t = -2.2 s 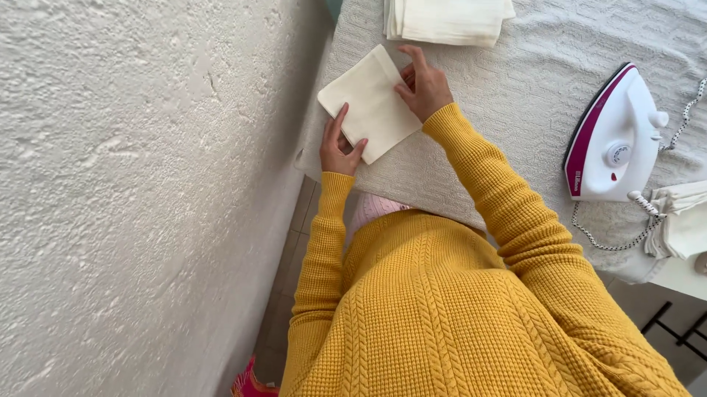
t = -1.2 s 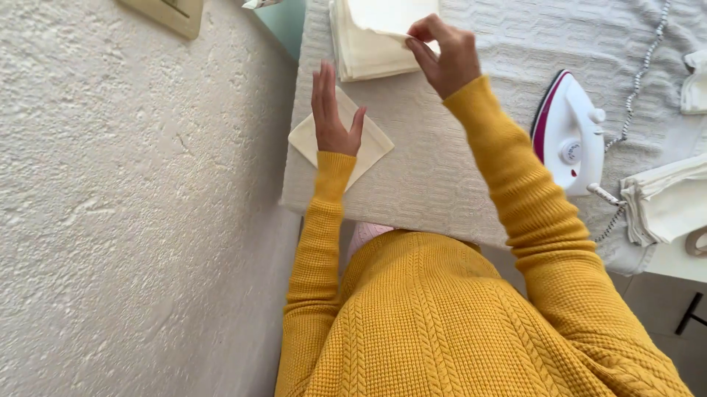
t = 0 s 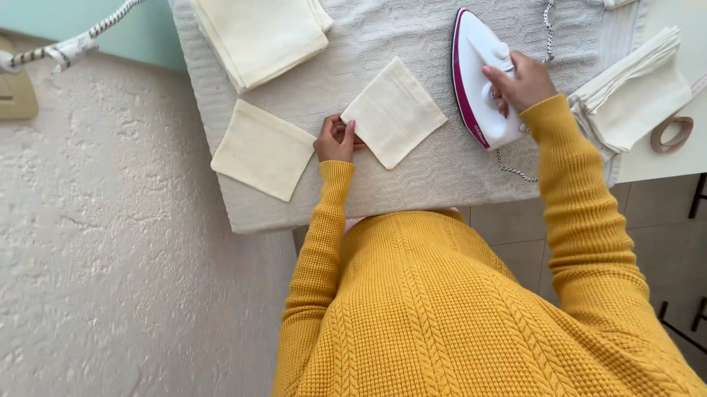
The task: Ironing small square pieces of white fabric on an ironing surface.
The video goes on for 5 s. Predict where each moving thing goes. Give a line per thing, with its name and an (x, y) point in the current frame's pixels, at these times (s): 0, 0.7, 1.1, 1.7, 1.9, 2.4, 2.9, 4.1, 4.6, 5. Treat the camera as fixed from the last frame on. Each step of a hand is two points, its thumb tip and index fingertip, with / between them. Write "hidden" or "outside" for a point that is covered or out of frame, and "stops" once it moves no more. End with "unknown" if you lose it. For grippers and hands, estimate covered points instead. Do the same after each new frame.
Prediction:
white and magenta iron: (488, 79) (385, 133) (371, 123) stops
left hand: (353, 121)/(346, 116) (356, 160)/(345, 140) (350, 172)/(342, 145) stops
right hand: (484, 72)/(488, 75) (371, 136)/(394, 123) (364, 130)/(389, 118) (357, 126)/(381, 112) (358, 126)/(381, 113) (357, 128)/(374, 122) (356, 130)/(374, 117) (357, 129)/(376, 116) stops

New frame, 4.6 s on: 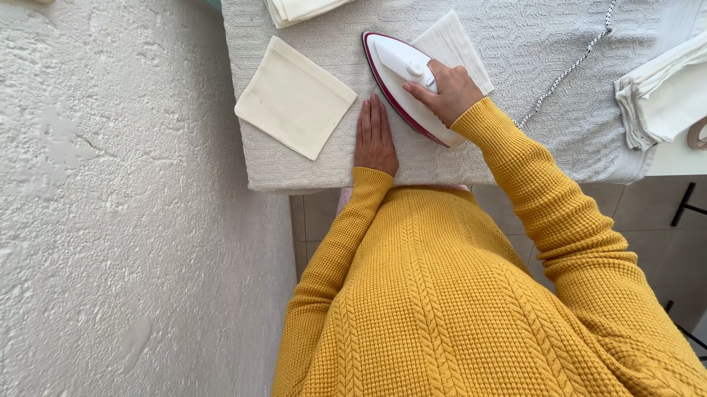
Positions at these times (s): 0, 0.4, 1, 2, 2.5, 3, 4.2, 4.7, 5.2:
white and magenta iron: (413, 86) (412, 86) (413, 87) (441, 66) (446, 54) (457, 42) (464, 22) (466, 22) (468, 12)
left hand: (380, 135)/(378, 103) (381, 135)/(378, 103) (399, 131)/(381, 99) (407, 93)/(385, 63) (407, 90)/(385, 60) (425, 72)/(402, 40) (429, 68)/(416, 34) (431, 69)/(410, 37) (430, 67)/(407, 36)
right hand: (404, 86)/(424, 79) (403, 86)/(426, 76) (404, 88)/(430, 77) (431, 60)/(456, 54) (436, 49)/(460, 43) (448, 38)/(472, 33) (461, 9)/(484, 9) (463, 7)/(485, 3) outside

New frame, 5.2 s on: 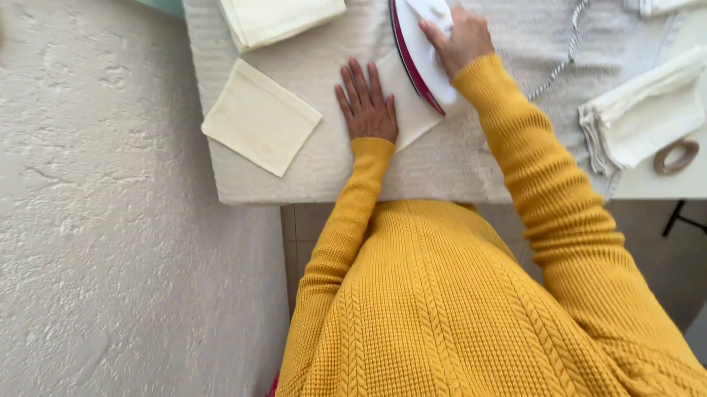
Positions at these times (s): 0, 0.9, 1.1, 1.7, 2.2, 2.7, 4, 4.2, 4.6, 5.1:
white and magenta iron: (429, 42) (398, 122) (402, 130) (397, 130) (397, 128) (406, 122) (424, 107) (429, 105) (431, 91) (438, 91)
left hand: (392, 94)/(368, 65) (367, 150)/(343, 126) (367, 147)/(342, 124) (369, 147)/(343, 123) (368, 146)/(342, 123) (369, 146)/(342, 123) (392, 129)/(370, 99) (392, 136)/(371, 109) stops
right hand: (424, 26)/(448, 22) (390, 129)/(414, 118) (390, 130)/(415, 119) (390, 133)/(414, 122) (389, 128)/(414, 117) (399, 116)/(423, 110) (416, 101)/(442, 94) (420, 100)/(445, 95) (425, 92)/(450, 86) (434, 90)/(457, 86)

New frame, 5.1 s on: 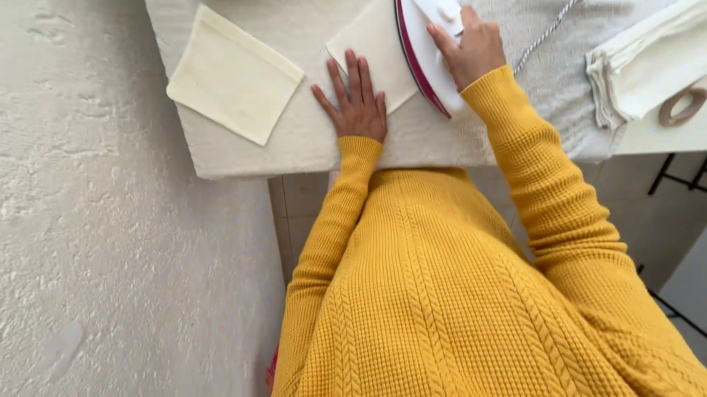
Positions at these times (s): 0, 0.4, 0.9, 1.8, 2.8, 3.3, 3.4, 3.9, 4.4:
off-white fabric square: (389, 50) (389, 50) (389, 50) (399, 53) (403, 45) stops
white and magenta iron: (435, 34) (444, 39) (453, 45) outside (533, 4) (440, 38) (431, 17) (437, 34) (435, 35)
left hand: (384, 91)/(360, 59) (382, 87)/(359, 55) (383, 89)/(360, 57) (404, 6)/outside (361, 50)/(351, 28) (358, 36)/(342, 33) (360, 44)/(341, 32) (358, 73)/(332, 42) (354, 74)/(330, 41)
right hand: (431, 33)/(456, 28) (438, 26)/(461, 26) (448, 27)/(469, 26) (440, 22)/outside outside (438, 30)/(466, 20) (432, 14)/(460, 8) (432, 27)/(460, 21) (431, 28)/(458, 18)

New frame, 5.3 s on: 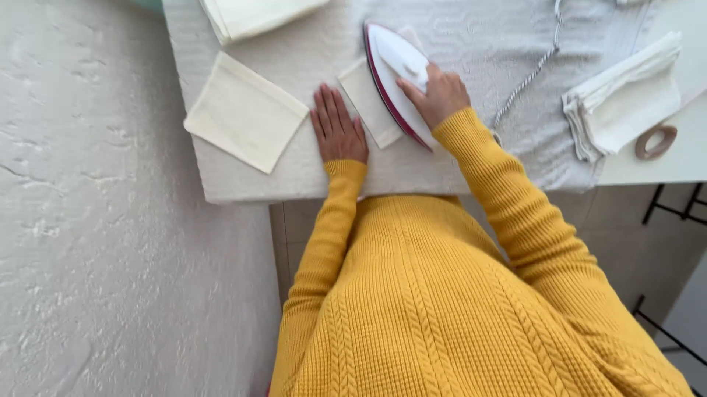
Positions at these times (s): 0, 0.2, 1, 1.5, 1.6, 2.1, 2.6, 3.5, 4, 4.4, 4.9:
white and magenta iron: (404, 83) (405, 95) (388, 101) (385, 109) (376, 94) (379, 102) (382, 105) (377, 95) (380, 94) (386, 101) (394, 96)
right hand: (402, 87)/(429, 81) (398, 93)/(425, 82) (381, 100)/(403, 91) (375, 106)/(402, 99) (372, 101)/(399, 97) (374, 104)/(401, 98) (374, 105)/(401, 95) (371, 99)/(401, 93) (374, 99)/(404, 94) (380, 97)/(409, 90) (387, 92)/(415, 88)

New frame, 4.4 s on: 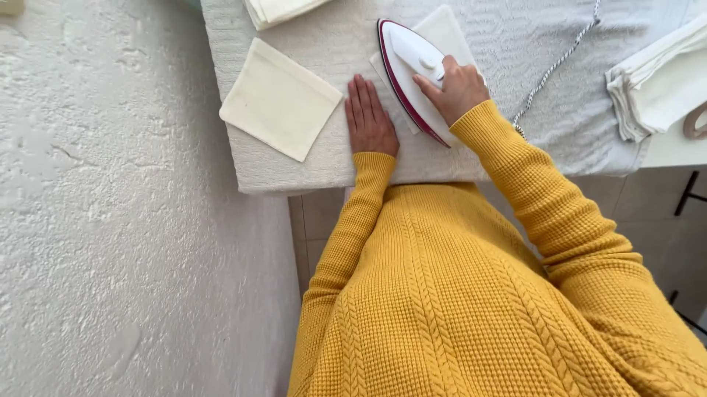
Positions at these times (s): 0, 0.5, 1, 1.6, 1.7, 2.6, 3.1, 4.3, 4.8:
white and magenta iron: (420, 79) (427, 74) (433, 72) (436, 63) (434, 59) (448, 65) (452, 63) (459, 49) (463, 50)
left hand: (382, 106)/(366, 78) (382, 106)/(365, 78) (383, 108)/(366, 80) (384, 106)/(366, 78) (387, 104)/(371, 76) (409, 81)/(389, 49) stops
right hand: (415, 75)/(444, 67) (422, 70)/(450, 65) (429, 66)/(455, 61) (432, 60)/(459, 55) (433, 58)/(459, 55) (445, 58)/(473, 51) (448, 55)/(474, 47) (457, 45)/(485, 43) (465, 47)/(491, 48)

